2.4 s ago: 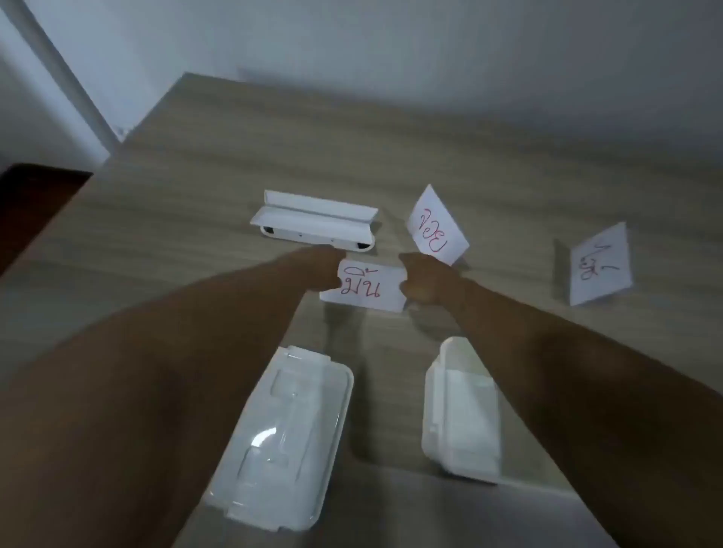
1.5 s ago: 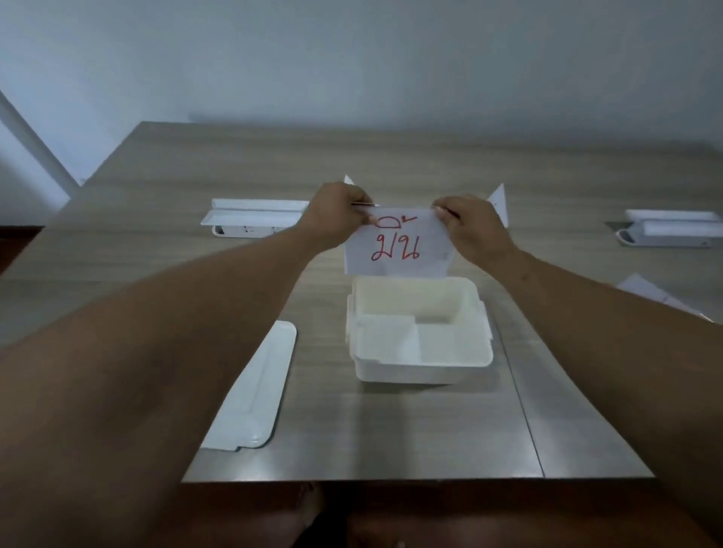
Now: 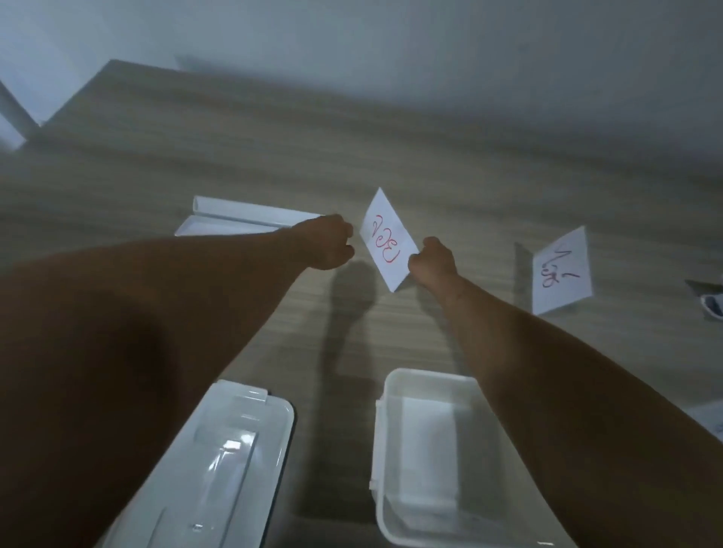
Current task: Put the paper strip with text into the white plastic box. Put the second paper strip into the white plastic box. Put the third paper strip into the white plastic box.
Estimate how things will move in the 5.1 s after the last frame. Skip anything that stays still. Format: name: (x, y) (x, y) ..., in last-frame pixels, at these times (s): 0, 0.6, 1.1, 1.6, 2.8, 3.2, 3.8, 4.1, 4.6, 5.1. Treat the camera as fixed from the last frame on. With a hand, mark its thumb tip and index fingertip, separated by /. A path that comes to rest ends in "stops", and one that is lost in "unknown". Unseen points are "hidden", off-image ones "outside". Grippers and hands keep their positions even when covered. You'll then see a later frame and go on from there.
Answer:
paper card with red text จอย: (387, 240) (441, 245) (557, 471) outside hidden hidden hidden hidden hidden hidden
paper card with dark text: (709, 418) (709, 418) (709, 418) (709, 418) (703, 422) (682, 426) (672, 371) (586, 329) (449, 400) (440, 431)
left hand: (352, 245)/(347, 228) (410, 223)/(403, 165) (486, 399)/(472, 371) (430, 499)/(421, 484) outside outside outside (709, 375)/(690, 354) (475, 448)/(459, 438) (451, 483)/(422, 493)
right hand: (417, 260)/(426, 248) (480, 253)/(473, 250) (587, 418)/(572, 383) (521, 515)/(514, 494) outside outside outside outside (561, 461)/(550, 447) (523, 500)/(522, 502)

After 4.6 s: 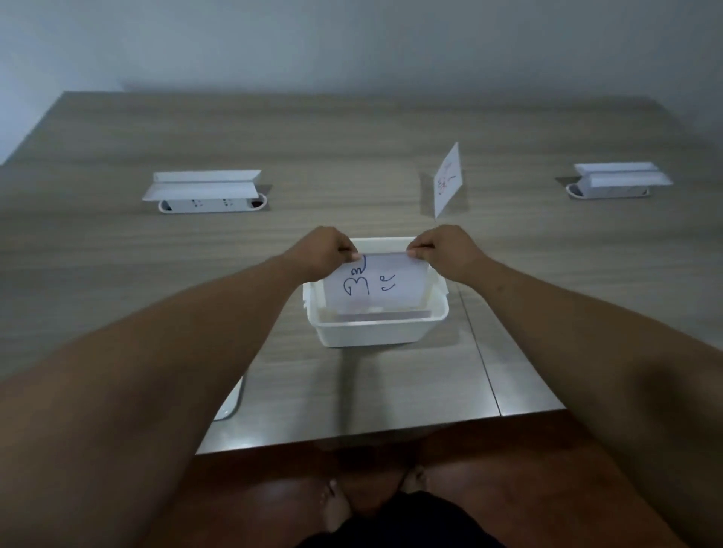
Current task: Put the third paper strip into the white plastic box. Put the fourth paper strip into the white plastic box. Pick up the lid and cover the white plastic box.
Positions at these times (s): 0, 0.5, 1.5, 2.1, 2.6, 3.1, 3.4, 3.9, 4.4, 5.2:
paper card with dark text: (376, 282) (377, 311) hidden hidden hidden hidden hidden hidden hidden hidden
paper card with red text ไอซ์: (447, 180) (447, 180) (449, 177) (431, 162) (384, 223) (375, 298) (380, 305) stops
white plastic lid with handle: (229, 401) (229, 401) (229, 401) (229, 401) (229, 401) (229, 401) (229, 401) (229, 401) (229, 401) (198, 353)
left hand: (358, 255)/(353, 261) (357, 295)/(342, 309) (424, 186)/(414, 185) (422, 139)/(415, 106) (357, 192)/(354, 194) (347, 284)/(348, 282) (354, 297)/(355, 296) (319, 259)/(307, 280) (169, 288)/(175, 293) (127, 365)/(130, 369)
right hand: (412, 252)/(410, 252) (403, 293)/(409, 303) (459, 180)/(460, 191) (472, 146)/(463, 148) (424, 200)/(418, 196) (406, 275)/(404, 277) (410, 293)/(408, 300) (390, 253)/(379, 254) (256, 269)/(247, 266) (239, 337)/(240, 337)

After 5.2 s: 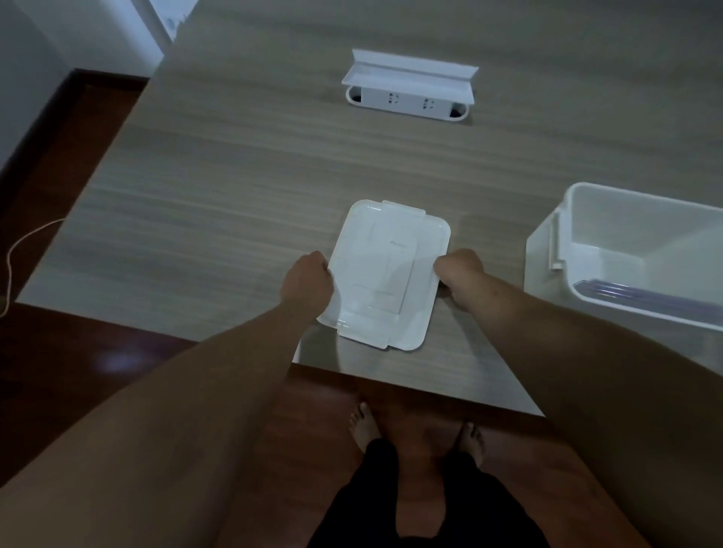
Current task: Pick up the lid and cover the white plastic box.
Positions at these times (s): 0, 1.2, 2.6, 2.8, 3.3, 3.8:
white plastic lid with handle: (384, 275) outside (679, 259) (674, 258) (668, 249) (683, 247)
left hand: (323, 269)/(323, 273) (705, 113)/(663, 110) (606, 240)/(556, 240) (603, 244)/(570, 254) (589, 234)/(564, 227) (641, 229)/(557, 198)
right hand: (437, 272)/(432, 270) outside outside outside/(721, 288) outside outside

